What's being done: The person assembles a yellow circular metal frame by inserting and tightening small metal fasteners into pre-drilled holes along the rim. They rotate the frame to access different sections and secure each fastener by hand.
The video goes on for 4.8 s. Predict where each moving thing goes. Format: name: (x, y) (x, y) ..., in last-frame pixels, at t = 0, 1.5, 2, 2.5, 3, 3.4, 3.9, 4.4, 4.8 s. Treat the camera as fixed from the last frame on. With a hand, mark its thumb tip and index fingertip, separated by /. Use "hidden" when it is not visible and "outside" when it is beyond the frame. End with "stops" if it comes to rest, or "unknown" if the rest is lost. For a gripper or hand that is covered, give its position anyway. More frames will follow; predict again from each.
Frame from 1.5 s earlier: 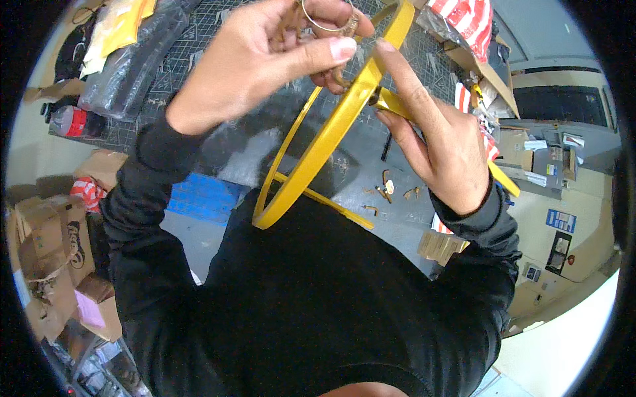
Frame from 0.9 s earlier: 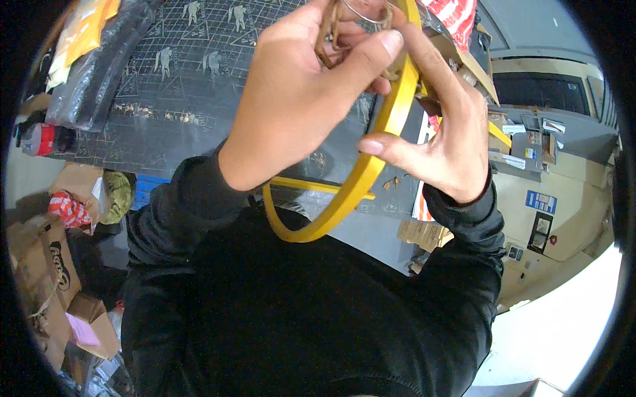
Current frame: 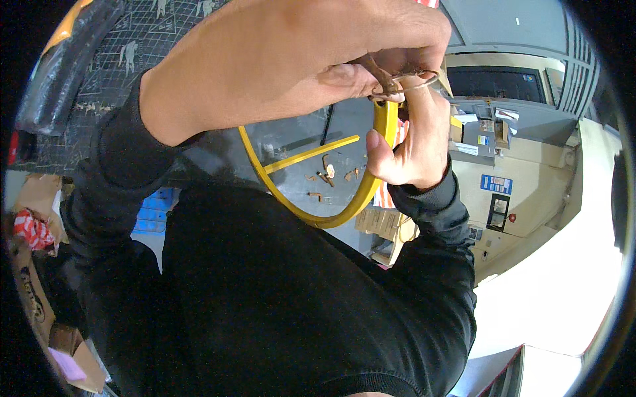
yellow circular metal frame with bars: (386, 124) (348, 99) (354, 94) (356, 101) (340, 100) (321, 100) (327, 86) (338, 71) (335, 75)
bunch of rusty hex keys on a ring: (397, 79) (325, 94) (337, 83) (338, 102) (286, 71) (272, 82) (301, 80) (297, 121) (297, 103)
left hand: (401, 84)/(415, 60) (296, 103)/(296, 66) (340, 90)/(308, 112) (335, 128)/(307, 109) (326, 87)/(321, 83) (302, 87)/(292, 82) (297, 117)/(327, 131) (320, 98)/(298, 44) (303, 106)/(299, 86)
right hand: (370, 134)/(381, 73) (369, 109)/(365, 71) (370, 99)/(372, 64) (375, 109)/(371, 75) (368, 111)/(367, 75) (360, 119)/(360, 80) (365, 92)/(356, 55) (370, 85)/(367, 52) (372, 92)/(362, 56)

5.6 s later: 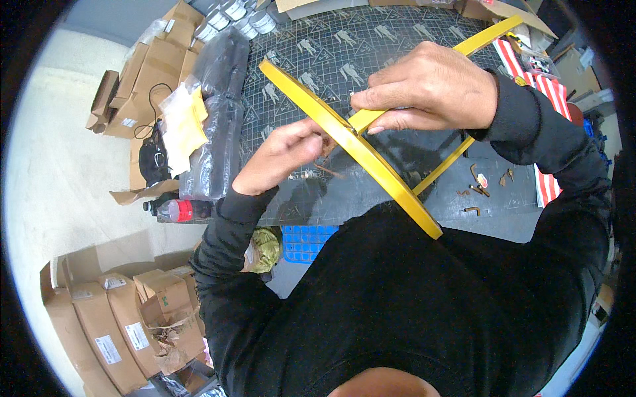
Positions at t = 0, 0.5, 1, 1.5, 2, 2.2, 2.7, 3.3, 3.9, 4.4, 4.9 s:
yellow circular metal frame with bars: (346, 137) (350, 130) (347, 128) (354, 119) (361, 117) (385, 109) (427, 108) (398, 96) (391, 103) (393, 108) (394, 109)
bunch of rusty hex keys on a ring: (323, 159) (332, 145) (345, 173) (348, 150) (334, 120) (343, 118) (355, 123) (371, 130) (368, 140) (356, 155) (329, 111)
left hand: (307, 135)/(336, 128) (318, 132)/(345, 139) (336, 160)/(341, 173) (352, 166)/(328, 134) (323, 127)/(323, 113) (340, 114)/(333, 90) (350, 110)/(334, 74) (386, 181)/(385, 154) (379, 158)/(357, 127) (364, 168)/(353, 134) (342, 128)/(345, 115)
right hand: (381, 130)/(361, 103) (386, 125)/(368, 98) (381, 123)/(365, 97) (387, 114)/(371, 84) (394, 116)/(375, 89) (404, 110)/(386, 84) (420, 91)/(405, 68) (404, 98)/(386, 74) (400, 103)/(379, 80) (406, 111)/(384, 87) (404, 110)/(387, 86)

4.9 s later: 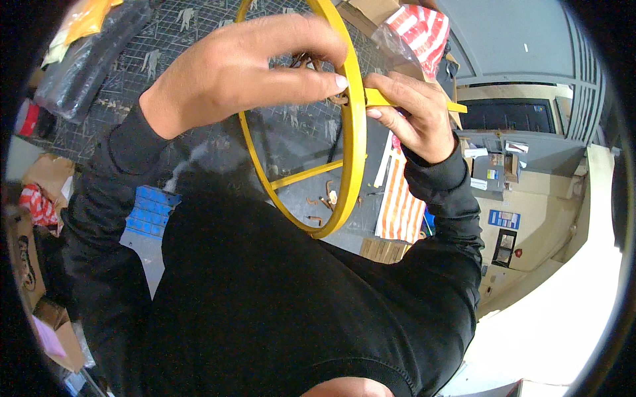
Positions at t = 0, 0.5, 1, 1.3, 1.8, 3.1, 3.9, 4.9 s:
bunch of rusty hex keys on a ring: (318, 67) (330, 97) (340, 68) (334, 95) (284, 93) (333, 99) (333, 97) (333, 127)
left hand: (313, 92)/(336, 84) (329, 87)/(323, 88) (366, 92)/(388, 52) (317, 160)/(330, 147) (301, 105)/(301, 93) (310, 168)/(333, 171) (294, 91)/(331, 84) (306, 166)/(324, 156)

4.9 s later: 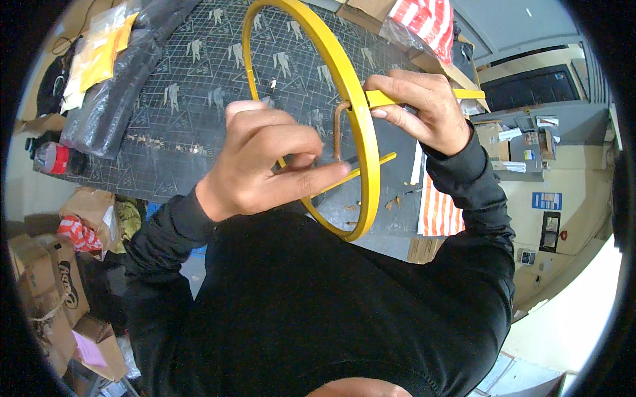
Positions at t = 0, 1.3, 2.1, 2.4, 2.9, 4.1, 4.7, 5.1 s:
yellow circular metal frame with bars: (360, 109) (354, 122) (360, 117) (356, 119) (356, 124) (362, 118) (341, 117) (337, 112)
bunch of rusty hex keys on a ring: (336, 134) (309, 87) (303, 137) (301, 91) (310, 124) (306, 100) (304, 110) (289, 98)
left hand: (318, 175)/(331, 163) (335, 107)/(361, 74) (331, 140)/(326, 113) (302, 98)/(307, 77) (321, 113)/(316, 98) (323, 108)/(302, 88) (301, 113)/(281, 92) (314, 112)/(280, 78)
right hand: (374, 116)/(367, 85) (369, 124)/(359, 93) (375, 121)/(368, 92) (371, 123)/(364, 92) (373, 129)/(368, 99) (359, 144)/(366, 105) (339, 150)/(343, 106) (346, 142)/(347, 111)

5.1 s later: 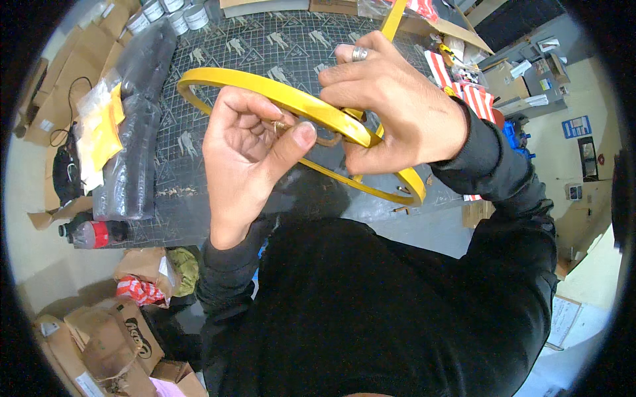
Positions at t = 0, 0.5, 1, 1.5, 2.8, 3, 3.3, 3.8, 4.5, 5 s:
yellow circular metal frame with bars: (338, 121) (337, 112) (399, 154) (408, 84) (388, 80) (373, 83) (348, 99) (325, 107) (400, 89) (424, 84)
bunch of rusty hex keys on a ring: (283, 129) (329, 121) (369, 124) (334, 50) (339, 93) (331, 98) (301, 99) (282, 94) (358, 137) (402, 167)
left hand: (312, 134)/(268, 112) (331, 133)/(338, 96) (340, 126)/(359, 114) (335, 12)/outside (318, 79)/(320, 68) (300, 86)/(306, 71) (268, 86)/(277, 72) (308, 103)/(302, 81) (414, 154)/(382, 133) (438, 178)/(406, 160)
right hand: (358, 148)/(347, 117) (333, 140)/(336, 105) (361, 125)/(322, 83) (364, 64)/(340, 27) (389, 120)/(368, 59) (386, 124)/(374, 63) (379, 127)/(360, 68) (378, 102)/(353, 77) (417, 98)/(399, 70) (432, 98)/(423, 84)

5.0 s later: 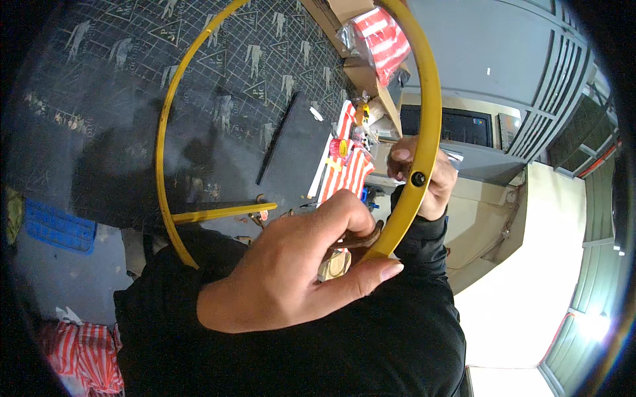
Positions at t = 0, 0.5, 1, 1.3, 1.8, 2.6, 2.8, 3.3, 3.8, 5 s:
yellow circular metal frame with bars: (419, 171) (415, 166) (376, 156) (364, 145) (355, 124) (374, 164) (372, 154) (393, 112) (407, 60) (399, 72)
bunch of rusty hex keys on a ring: (346, 248) (354, 239) (298, 219) (283, 195) (272, 145) (308, 217) (307, 212) (153, 43) hidden (394, 19)
left hand: (389, 280)/(361, 245) (386, 271)/(362, 239) (351, 241)/(312, 174) (326, 228)/(289, 147) (316, 195)/(269, 115) (344, 214)/(329, 178) (346, 226)/(326, 177) (308, 38)/outside outside (376, 12)/(401, 12)
right hand: (403, 181)/(393, 156) (396, 189)/(398, 149) (393, 182)/(387, 142) (392, 187)/(381, 140) (395, 179)/(357, 128) (412, 186)/(373, 151) (352, 227)/(357, 149) (347, 132)/(370, 105) (360, 98)/(385, 68) (381, 65)/(373, 64)

